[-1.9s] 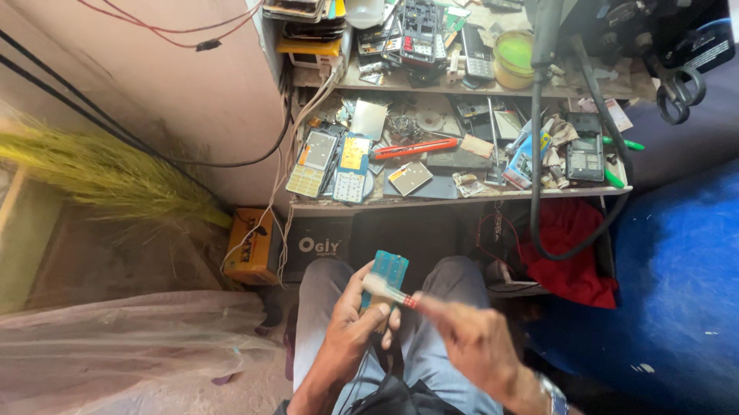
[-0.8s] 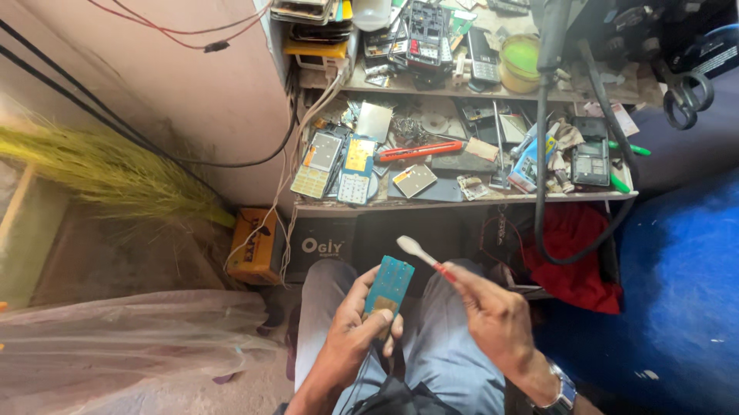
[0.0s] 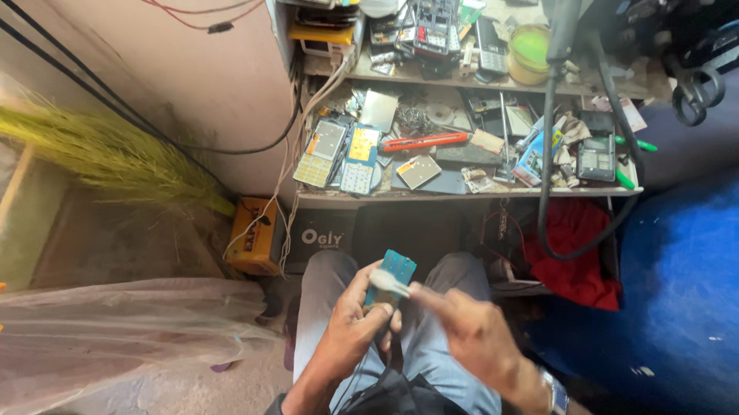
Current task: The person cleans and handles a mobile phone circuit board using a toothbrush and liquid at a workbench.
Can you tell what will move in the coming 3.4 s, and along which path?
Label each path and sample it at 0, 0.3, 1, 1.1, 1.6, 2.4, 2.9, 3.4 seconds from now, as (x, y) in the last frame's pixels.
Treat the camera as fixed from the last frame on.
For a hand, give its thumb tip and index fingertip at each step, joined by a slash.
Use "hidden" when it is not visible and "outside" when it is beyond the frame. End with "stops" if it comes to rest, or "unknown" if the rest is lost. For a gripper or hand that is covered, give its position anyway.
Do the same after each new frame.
blue phone circuit board: (390, 282) (389, 282) (383, 298) (382, 294) (383, 287) (372, 252) (387, 256) (388, 258)
red and white toothbrush: (416, 295) (411, 297) (572, 174) (668, 1) outside (537, 202) (502, 248) (493, 247)
yellow squeeze bottle: hidden hidden hidden hidden hidden (488, 190) (481, 222) (475, 217)
left hand: (390, 307)/(391, 264) (386, 309)/(388, 262) (372, 301)/(382, 279) (377, 289)/(383, 278) (366, 273)/(375, 271) (336, 229)/(378, 229) (352, 232)/(392, 234) (354, 231)/(396, 238)
right hand: (446, 311)/(418, 284) (445, 309)/(414, 282) (571, 185)/(553, 177) (654, 27)/(631, 41) outside (485, 213)/(502, 167) (496, 247)/(480, 202) (491, 240)/(474, 200)

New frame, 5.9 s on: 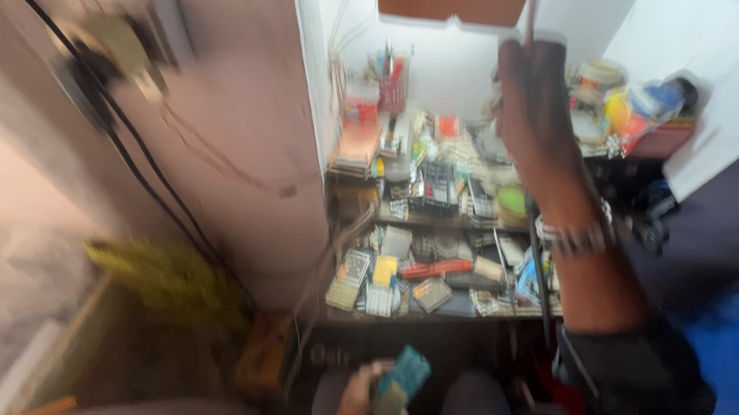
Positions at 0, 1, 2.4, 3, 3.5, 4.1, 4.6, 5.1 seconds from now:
blue phone circuit board: (402, 380) (410, 404) (410, 406) (407, 405) (409, 410) (404, 412) outside outside
red and white toothbrush: (529, 40) (436, 394) (439, 393) (443, 392) (445, 409) (476, 391) (459, 405) (448, 396)
left hand: (377, 365)/(403, 371) (386, 378)/(415, 376) (386, 384)/(414, 380) (383, 387)/(412, 381) (383, 386)/(414, 382) (383, 387)/(406, 377) (401, 396)/(419, 387) (391, 396)/(413, 386)
right hand: (519, 70)/(515, 87) (443, 403)/(437, 378) (450, 397)/(440, 376) (448, 404)/(441, 382) outside/(442, 396) (478, 402)/(474, 378) outside/(453, 392) outside/(437, 395)

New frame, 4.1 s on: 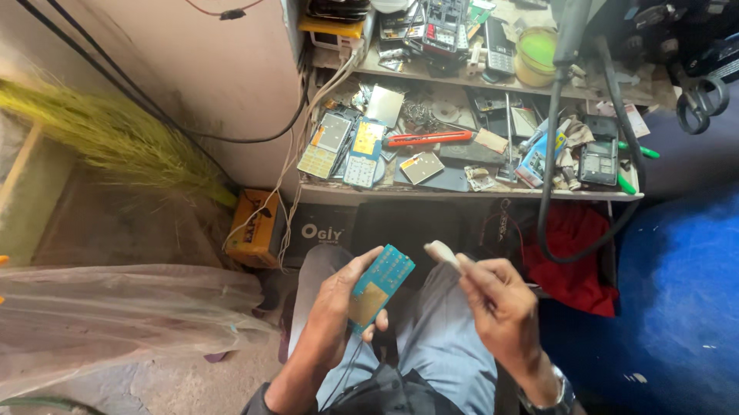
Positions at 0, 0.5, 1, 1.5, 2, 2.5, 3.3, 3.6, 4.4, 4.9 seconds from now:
blue phone circuit board: (379, 287) (390, 296) (388, 293) (384, 294) (383, 281) (390, 289) (386, 298) (382, 298) (383, 305) (418, 292)
red and white toothbrush: (462, 270) (441, 282) (429, 273) (401, 301) (404, 290) (425, 258) (409, 311) (447, 244) (456, 241) (453, 277)
left hand: (356, 263)/(385, 253) (376, 272)/(399, 262) (365, 272)/(393, 261) (345, 264)/(392, 256) (339, 261)/(387, 247) (348, 268)/(398, 259) (350, 272)/(397, 265) (343, 273)/(389, 267) (343, 275)/(393, 273) (396, 315)/(402, 278)
right hand: (463, 281)/(461, 256) (448, 294)/(435, 270) (438, 299)/(416, 272) (424, 316)/(398, 291) (423, 307)/(398, 288) (442, 290)/(413, 262) (440, 308)/(413, 287) (456, 265)/(441, 239) (470, 260)/(453, 231) (449, 289)/(426, 281)

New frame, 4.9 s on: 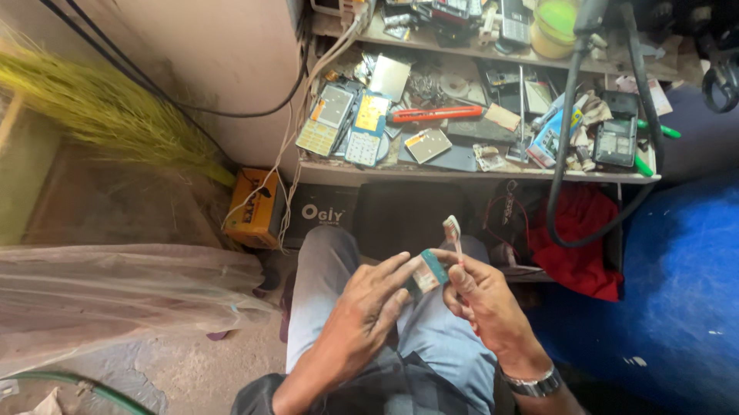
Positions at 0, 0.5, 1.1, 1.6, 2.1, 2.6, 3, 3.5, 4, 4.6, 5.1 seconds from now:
blue phone circuit board: (423, 274) (402, 289) (378, 270) (390, 277) (392, 278) (390, 279) (377, 280) (358, 278) (365, 281) (368, 285) (371, 288)
red and white toothbrush: (460, 258) (463, 263) (444, 305) (470, 267) (476, 274) (476, 274) (461, 282) (447, 250) (438, 282) (439, 294) (444, 304)
left hand: (399, 298)/(406, 260) (404, 313)/(386, 243) (385, 292)/(343, 225) (390, 307)/(335, 225) (373, 310)/(311, 240) (372, 310)/(306, 241) (366, 315)/(318, 234) (342, 308)/(316, 229) (345, 306)/(322, 226) (345, 313)/(326, 230) (347, 319)/(325, 232)
right hand: (456, 271)/(431, 262) (446, 263)/(426, 258) (445, 312)/(443, 288) (440, 270)/(437, 247) (439, 280)/(443, 247) (439, 280)/(440, 250) (429, 290)/(425, 260) (441, 255)/(442, 230) (403, 320)/(417, 261) (400, 313)/(416, 264) (404, 318)/(420, 269)

